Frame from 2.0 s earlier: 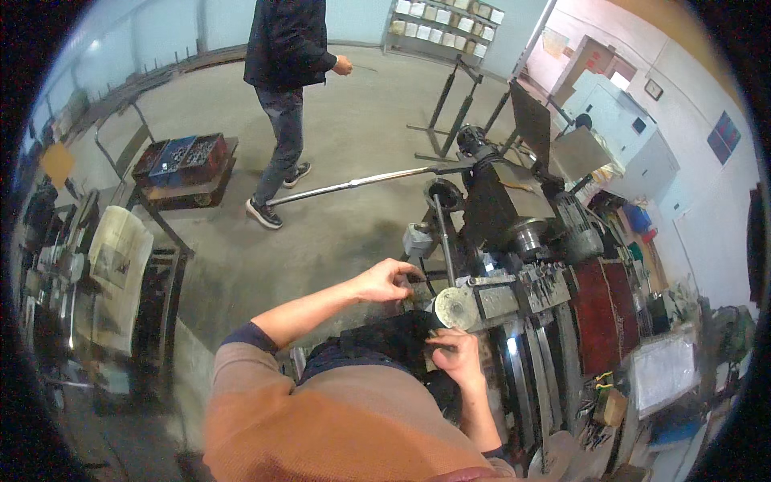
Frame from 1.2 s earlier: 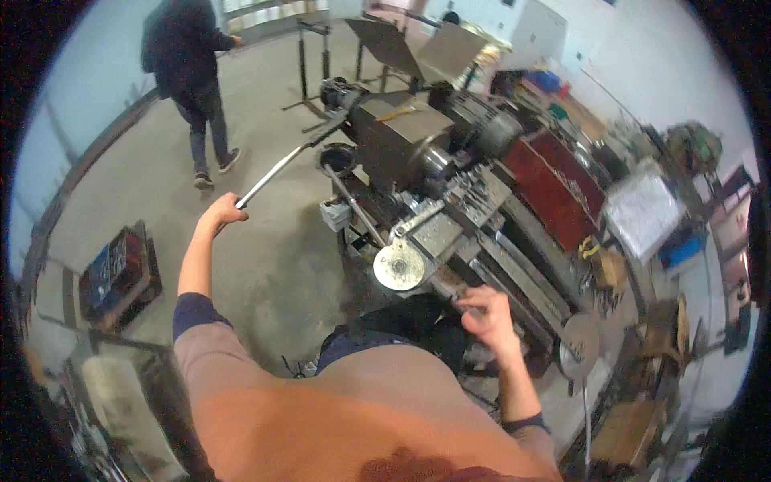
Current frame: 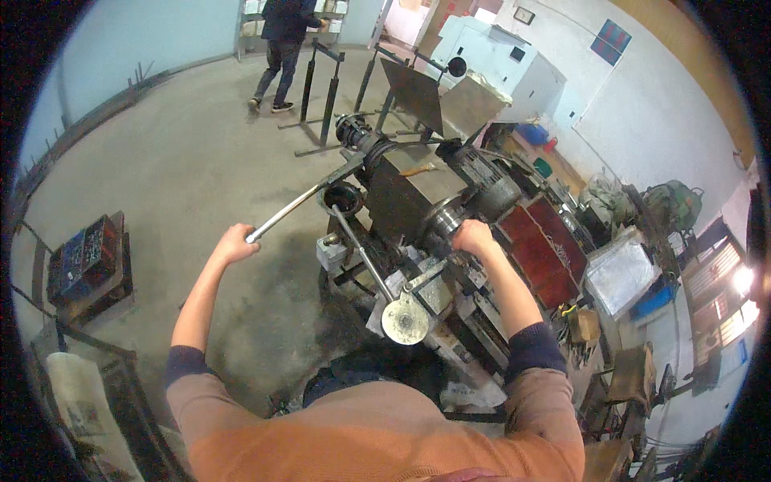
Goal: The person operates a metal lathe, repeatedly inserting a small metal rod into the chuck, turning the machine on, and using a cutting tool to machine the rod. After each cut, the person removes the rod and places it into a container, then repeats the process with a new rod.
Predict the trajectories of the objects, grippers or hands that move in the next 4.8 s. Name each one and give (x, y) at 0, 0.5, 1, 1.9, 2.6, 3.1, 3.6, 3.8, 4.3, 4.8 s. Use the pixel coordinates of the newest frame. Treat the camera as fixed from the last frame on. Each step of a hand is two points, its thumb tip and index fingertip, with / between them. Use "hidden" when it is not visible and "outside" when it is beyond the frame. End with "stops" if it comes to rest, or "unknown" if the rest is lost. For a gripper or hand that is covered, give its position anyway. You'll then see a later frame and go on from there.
long steel clamping lever: (282, 213) (289, 205) (292, 204) (259, 168) (282, 175) stops
steel feed lever with white disc: (367, 261) (367, 261) (367, 261) (367, 261) (367, 261) (367, 261) (367, 261) (367, 261) (367, 261) (356, 275)
steel feed lever with grey disc: (564, 453) (564, 453) (564, 453) (564, 453) (564, 453) (564, 453) (564, 453) (564, 453) (554, 454) (538, 468)
left hand: (254, 247)/(252, 240) (255, 239)/(254, 232) (254, 240)/(252, 236) (227, 176)/(224, 176) (290, 221)/(292, 215) (311, 256)/(313, 252) (318, 255)/(314, 246) (314, 244)/(311, 236) (322, 225)/(319, 228) (338, 221)/(339, 225)
right hand: (457, 244)/(463, 236) (456, 247)/(461, 242) (455, 250)/(451, 241) (453, 245)/(460, 240) (480, 240)/(478, 235) (464, 224)/(466, 222) (545, 310)/(546, 292) (550, 382)/(552, 372) (548, 462)/(556, 455) outside

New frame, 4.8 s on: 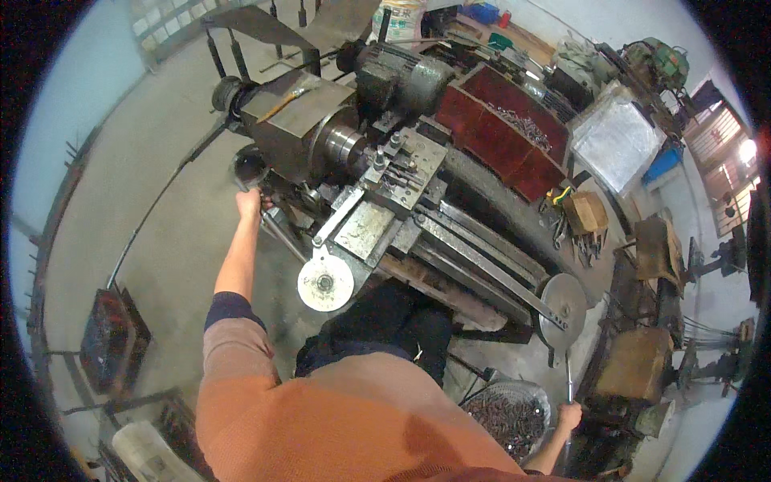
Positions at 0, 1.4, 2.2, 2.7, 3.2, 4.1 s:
steel feed lever with white disc: (284, 239) (282, 237) (256, 274) stops
steel feed lever with grey disc: (570, 386) (584, 364) (559, 389) (571, 375) (599, 371) (596, 366)
left hand: (257, 188)/(261, 191) (249, 187)/(250, 189) (207, 256)/(206, 253) (203, 249)/(207, 253) (245, 212)/(240, 203) (243, 198)/(240, 190)
right hand: (564, 404)/(569, 406) (583, 365)/(589, 363) (547, 404)/(553, 410) (567, 381)/(579, 381) (587, 371)/(603, 365) (525, 213)/(527, 191)

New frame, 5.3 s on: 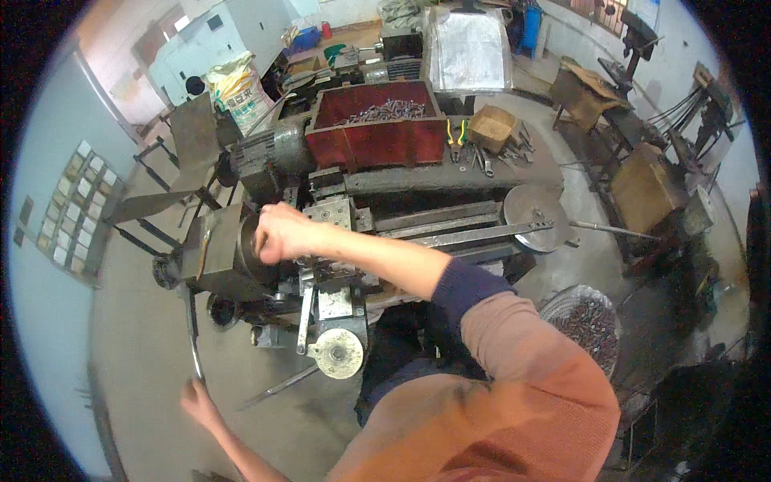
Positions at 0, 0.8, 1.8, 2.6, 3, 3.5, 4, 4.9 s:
long steel clamping lever: (195, 355) (188, 376) (202, 381) (178, 372) stops
steel feed lever with white disc: (283, 386) (283, 386) (283, 386) (283, 386) (283, 386) (285, 385) (284, 386) (287, 346)
steel feed lever with grey disc: (602, 229) (602, 229) (602, 229) (602, 229) (602, 229) (609, 231) (586, 271) (595, 256)
small metal rod: hidden (289, 283) (305, 228) hidden hidden hidden hidden (300, 239)
left hand: (195, 379)/(198, 378) (267, 288)/(274, 293) (221, 401)/(214, 406) (248, 345)/(242, 341) (250, 346)/(250, 341) (239, 393)/(243, 398) (228, 389)/(228, 391) (241, 335)/(244, 334)
right hand: (274, 257)/(263, 251) (299, 303)/(282, 298) (295, 243)/(296, 237) (327, 217)/(315, 209) (525, 203)/(518, 194) (606, 238)/(611, 230) (594, 288)/(598, 283) (605, 263)/(611, 262)

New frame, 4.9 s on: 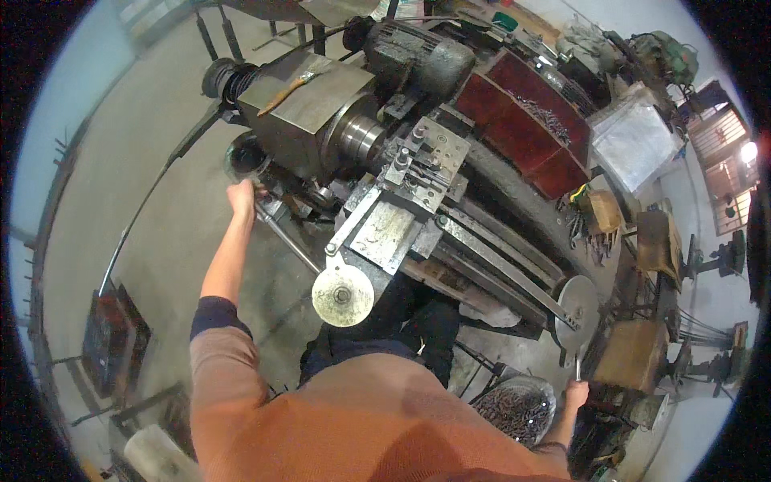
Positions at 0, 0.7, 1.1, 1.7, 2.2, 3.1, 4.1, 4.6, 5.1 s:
steel feed lever with grey disc: (577, 371) (585, 368) (595, 370) stops
small metal rod: (385, 148) (385, 148) (385, 148) (385, 148) (385, 148) (390, 229) (424, 268) (525, 164) hidden
left hand: (242, 190)/(246, 191) (251, 179)/(256, 182) (240, 184)/(242, 186) (265, 206)/(259, 204) (197, 188)/(192, 178) (264, 243)/(267, 222) (415, 280)/(427, 267) (335, 242)/(342, 230) (296, 206)/(295, 194)
right hand: (572, 378)/(576, 382) (583, 371)/(589, 374) (566, 369)/(588, 366) (549, 362)/(559, 352) (449, 188)/(444, 159) (406, 282)/(393, 247) (444, 329)/(424, 287) (533, 197)/(531, 175) (563, 326)/(572, 310)

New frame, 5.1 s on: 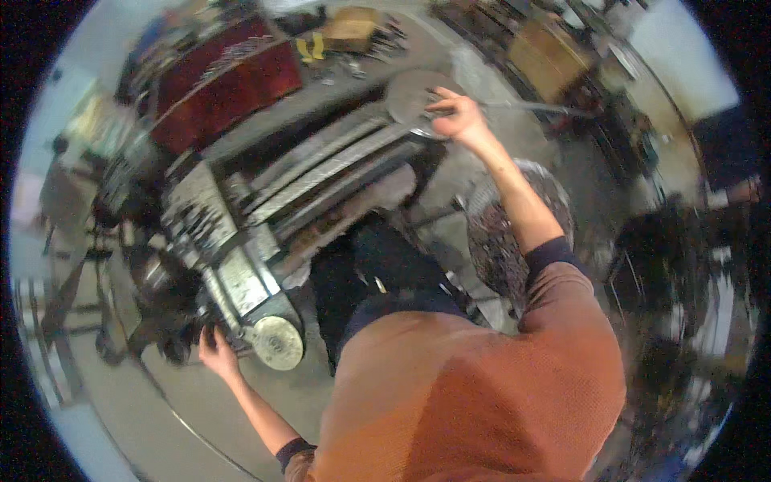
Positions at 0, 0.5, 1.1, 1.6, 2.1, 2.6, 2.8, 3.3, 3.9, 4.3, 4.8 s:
long steel clamping lever: (169, 407) (169, 407) (169, 407) (169, 407) (169, 407) (195, 434) (195, 431) (171, 436) stops
steel feed lever with white disc: (186, 395) (186, 395) (186, 395) (186, 395) (186, 395) (186, 395) (186, 395) (186, 395) (186, 395) (186, 395) (213, 378)
steel feed lever with grey disc: (524, 106) (524, 106) (524, 106) (524, 106) (524, 106) (524, 106) (524, 106) (524, 106) (524, 106) (529, 108) (511, 134)
small metal rod: hidden (514, 189) (469, 173) (277, 251) (200, 276) (177, 246) stops
left hand: (215, 330)/(207, 324) (214, 334)/(202, 323) (205, 331)/(193, 318) (280, 259)/(275, 268) (211, 323)/(196, 313) (221, 448)/(214, 451) (222, 439)/(218, 445) (186, 453)/(183, 454) (209, 359)/(206, 359) (215, 368)/(215, 366) (194, 348)/(196, 346)
right hand: (438, 127)/(428, 110) (515, 199)/(516, 186) (480, 205)/(469, 178) (329, 269)/(283, 262) (233, 270)/(213, 274) (190, 246)/(184, 239) (184, 246)/(183, 235) (185, 244)/(184, 231) (306, 149)/(286, 137) (512, 111)/(515, 100) (527, 144)/(533, 141)

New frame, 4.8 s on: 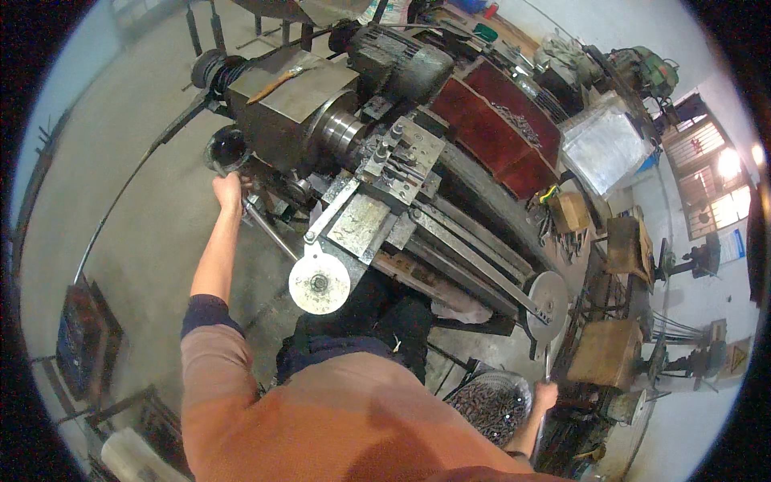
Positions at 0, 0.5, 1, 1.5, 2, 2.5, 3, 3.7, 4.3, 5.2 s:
long steel clamping lever: (130, 178) (130, 178) (130, 178) (130, 178) (130, 178) (130, 178) (130, 178) (130, 178) (130, 178) (158, 203)
steel feed lever with white disc: (270, 230) (271, 227) (263, 225) (237, 272) (236, 263) (230, 270) (240, 272) stops
steel feed lever with grey disc: (547, 371) (535, 378) (546, 378) (548, 379) (533, 377) (561, 365) (572, 370) stops
left hand: (239, 173)/(240, 174) (239, 170)/(240, 171) (231, 167)/(233, 171) (178, 251)/(177, 253) (181, 240)/(184, 241) (169, 251)/(168, 254) (232, 201)/(226, 195) (239, 197)/(235, 194) (238, 202)/(234, 195) (153, 226)/(144, 236)
right hand: (541, 385)/(545, 388) (527, 390)/(533, 396) (538, 382)/(544, 386) (542, 386)/(546, 393) (525, 391)/(529, 398) (558, 374)/(563, 379) (527, 377)/(544, 372) (554, 294)/(564, 280) (509, 229)/(512, 207) (367, 142)/(373, 133)

